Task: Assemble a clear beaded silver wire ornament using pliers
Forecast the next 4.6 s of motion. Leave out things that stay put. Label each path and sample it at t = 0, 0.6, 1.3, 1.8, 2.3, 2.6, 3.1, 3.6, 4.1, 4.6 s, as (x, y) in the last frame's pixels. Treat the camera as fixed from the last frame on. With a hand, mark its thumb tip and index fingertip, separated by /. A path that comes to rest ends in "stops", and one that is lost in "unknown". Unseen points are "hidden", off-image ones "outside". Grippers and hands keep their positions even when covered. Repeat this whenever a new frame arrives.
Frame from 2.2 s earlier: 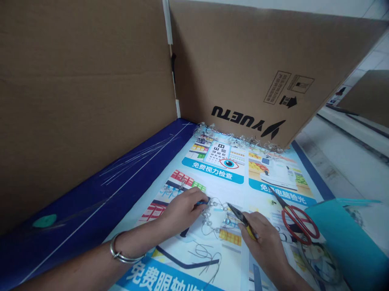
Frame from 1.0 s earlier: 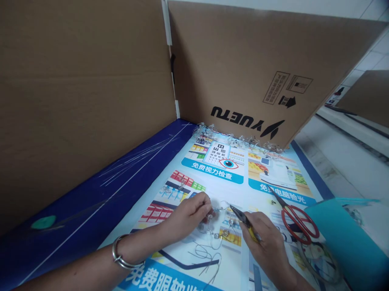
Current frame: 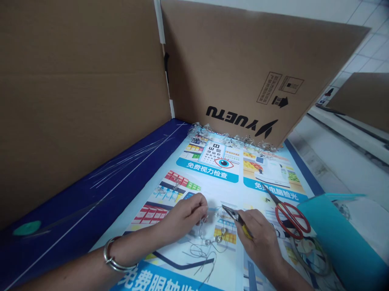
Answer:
yellow-handled needle-nose pliers: (241, 221) (240, 222) (240, 223) (240, 223) (236, 227) (234, 230) (234, 232) (236, 229) (236, 233) (237, 232)
clear beaded silver wire ornament: (210, 229) (210, 225) (210, 227) (208, 231) (209, 243) (208, 242) (208, 245) (208, 246) (208, 246) (209, 243)
left hand: (205, 207)/(205, 215) (204, 204)/(203, 212) (206, 206)/(208, 213) (207, 208)/(206, 218) (213, 211)/(216, 215) (214, 212)/(215, 216) (214, 213)/(215, 218) (201, 224)/(200, 222) (204, 221)/(204, 227) (207, 220)/(207, 227)
right hand: (240, 224)/(236, 213) (240, 225)/(235, 214) (240, 225)/(235, 215) (240, 226)/(235, 214) (238, 228)/(230, 218) (236, 230)/(228, 220) (237, 232)/(227, 223) (238, 231)/(229, 221) (240, 234)/(229, 224) (240, 234)/(230, 223)

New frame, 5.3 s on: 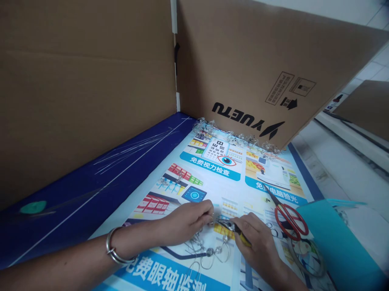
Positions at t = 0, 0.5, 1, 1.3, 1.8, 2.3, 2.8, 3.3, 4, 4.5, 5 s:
yellow-handled needle-nose pliers: (237, 230) (236, 230) (236, 231) (235, 231) (237, 231) (232, 232) (232, 233) (231, 234) (233, 237) (231, 239) (235, 238)
clear beaded silver wire ornament: (210, 238) (208, 239) (209, 242) (207, 244) (206, 235) (204, 236) (205, 236) (206, 238) (204, 242) (203, 243) (206, 237)
left hand: (210, 215)/(208, 221) (210, 217)/(215, 215) (212, 224)/(212, 227) (214, 227)/(210, 231) (214, 214)/(209, 217) (214, 216)/(211, 219) (215, 215)/(212, 218) (216, 216)/(212, 221) (215, 219)/(212, 226) (214, 219)/(211, 227) (214, 213)/(213, 220)
right hand: (240, 232)/(231, 221) (239, 231)/(231, 221) (238, 232)/(230, 222) (238, 233)/(229, 223) (238, 233)/(233, 221) (237, 236)/(231, 223) (236, 238)/(230, 224) (236, 240)/(229, 228) (235, 242)/(229, 234) (234, 244)/(227, 238) (239, 244)/(233, 235)

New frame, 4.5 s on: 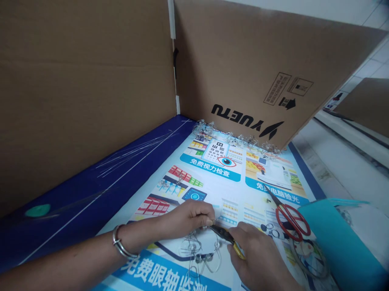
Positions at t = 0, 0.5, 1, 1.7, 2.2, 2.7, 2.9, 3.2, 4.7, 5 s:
yellow-handled needle-nose pliers: (231, 239) (235, 238) (241, 234) (233, 237) (231, 238) (238, 239) (235, 237) (233, 237) stops
clear beaded silver wire ornament: (202, 244) (206, 238) (208, 237) (205, 239) (203, 240) (206, 236) (208, 237) (207, 238) stops
left hand: (214, 220)/(211, 228) (213, 214)/(213, 221) (213, 218)/(214, 223) (214, 220)/(212, 226) (214, 217)/(210, 220) stops
right hand: (233, 245)/(227, 239) (239, 245)/(232, 236) (243, 237)/(237, 227) (235, 244)/(229, 236) (235, 243)/(227, 237) (242, 243)/(236, 232) (239, 242)/(233, 231) stops

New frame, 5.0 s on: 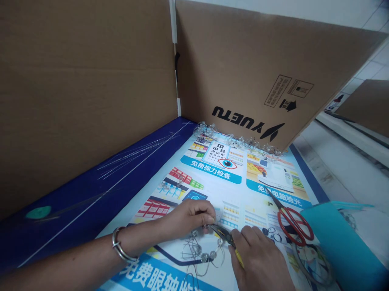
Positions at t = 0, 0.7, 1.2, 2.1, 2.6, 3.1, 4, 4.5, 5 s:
right hand: (237, 245)/(231, 234) (238, 245)/(230, 237) (236, 248)/(229, 241) (233, 247)/(229, 240) (233, 248)/(228, 243) (230, 251)/(225, 243) stops

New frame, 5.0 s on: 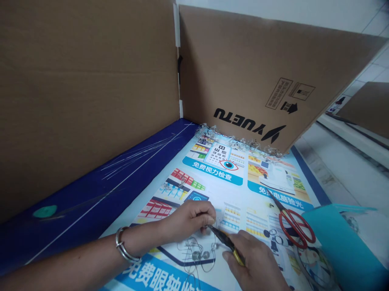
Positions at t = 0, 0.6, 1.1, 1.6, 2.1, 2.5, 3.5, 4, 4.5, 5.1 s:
yellow-handled needle-nose pliers: (231, 246) (237, 237) (240, 236) (239, 236) (238, 235) (238, 235) (239, 234) (235, 236) stops
clear beaded silver wire ornament: (201, 244) (205, 227) (206, 217) (206, 221) (205, 223) (205, 225) (208, 234) (207, 237) stops
left hand: (214, 219)/(212, 225) (211, 203)/(209, 208) (206, 196)/(206, 201) (208, 200)/(208, 205) (209, 202)/(209, 207) (211, 203)/(210, 208) (215, 210)/(212, 219) (216, 212)/(215, 218) stops
right hand: (230, 254)/(225, 243) (234, 241)/(232, 236) (237, 240)/(236, 235) (238, 243)/(235, 236) (237, 241)/(235, 236) (239, 239)/(235, 232) (243, 237)/(238, 228) (242, 242)/(236, 230) stops

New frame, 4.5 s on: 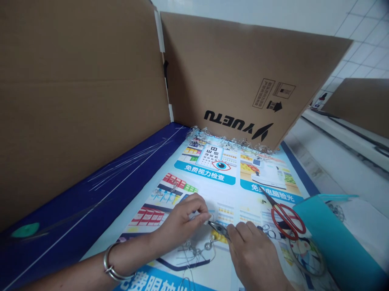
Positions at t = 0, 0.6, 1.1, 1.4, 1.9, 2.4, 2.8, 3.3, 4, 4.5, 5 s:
yellow-handled needle-nose pliers: (227, 234) (227, 233) (227, 235) (226, 235) (228, 236) (228, 235) (225, 236) (224, 239) (223, 240) stops
left hand: (208, 213)/(207, 219) (208, 212)/(206, 218) (205, 212)/(204, 216) (207, 218)/(209, 222) (206, 213)/(205, 218) (203, 211)/(205, 217) (202, 211)/(203, 217) (203, 211)/(203, 219) (203, 214)/(202, 222) stops
right hand: (234, 239)/(228, 232) (234, 239)/(228, 230) (235, 241)/(228, 230) (235, 242)/(228, 231) (234, 241)/(227, 231) (230, 240)/(226, 230) (226, 241)/(221, 232) (225, 243)/(220, 233) (225, 245)/(219, 237) (224, 247)/(218, 239) (223, 251)/(216, 241)

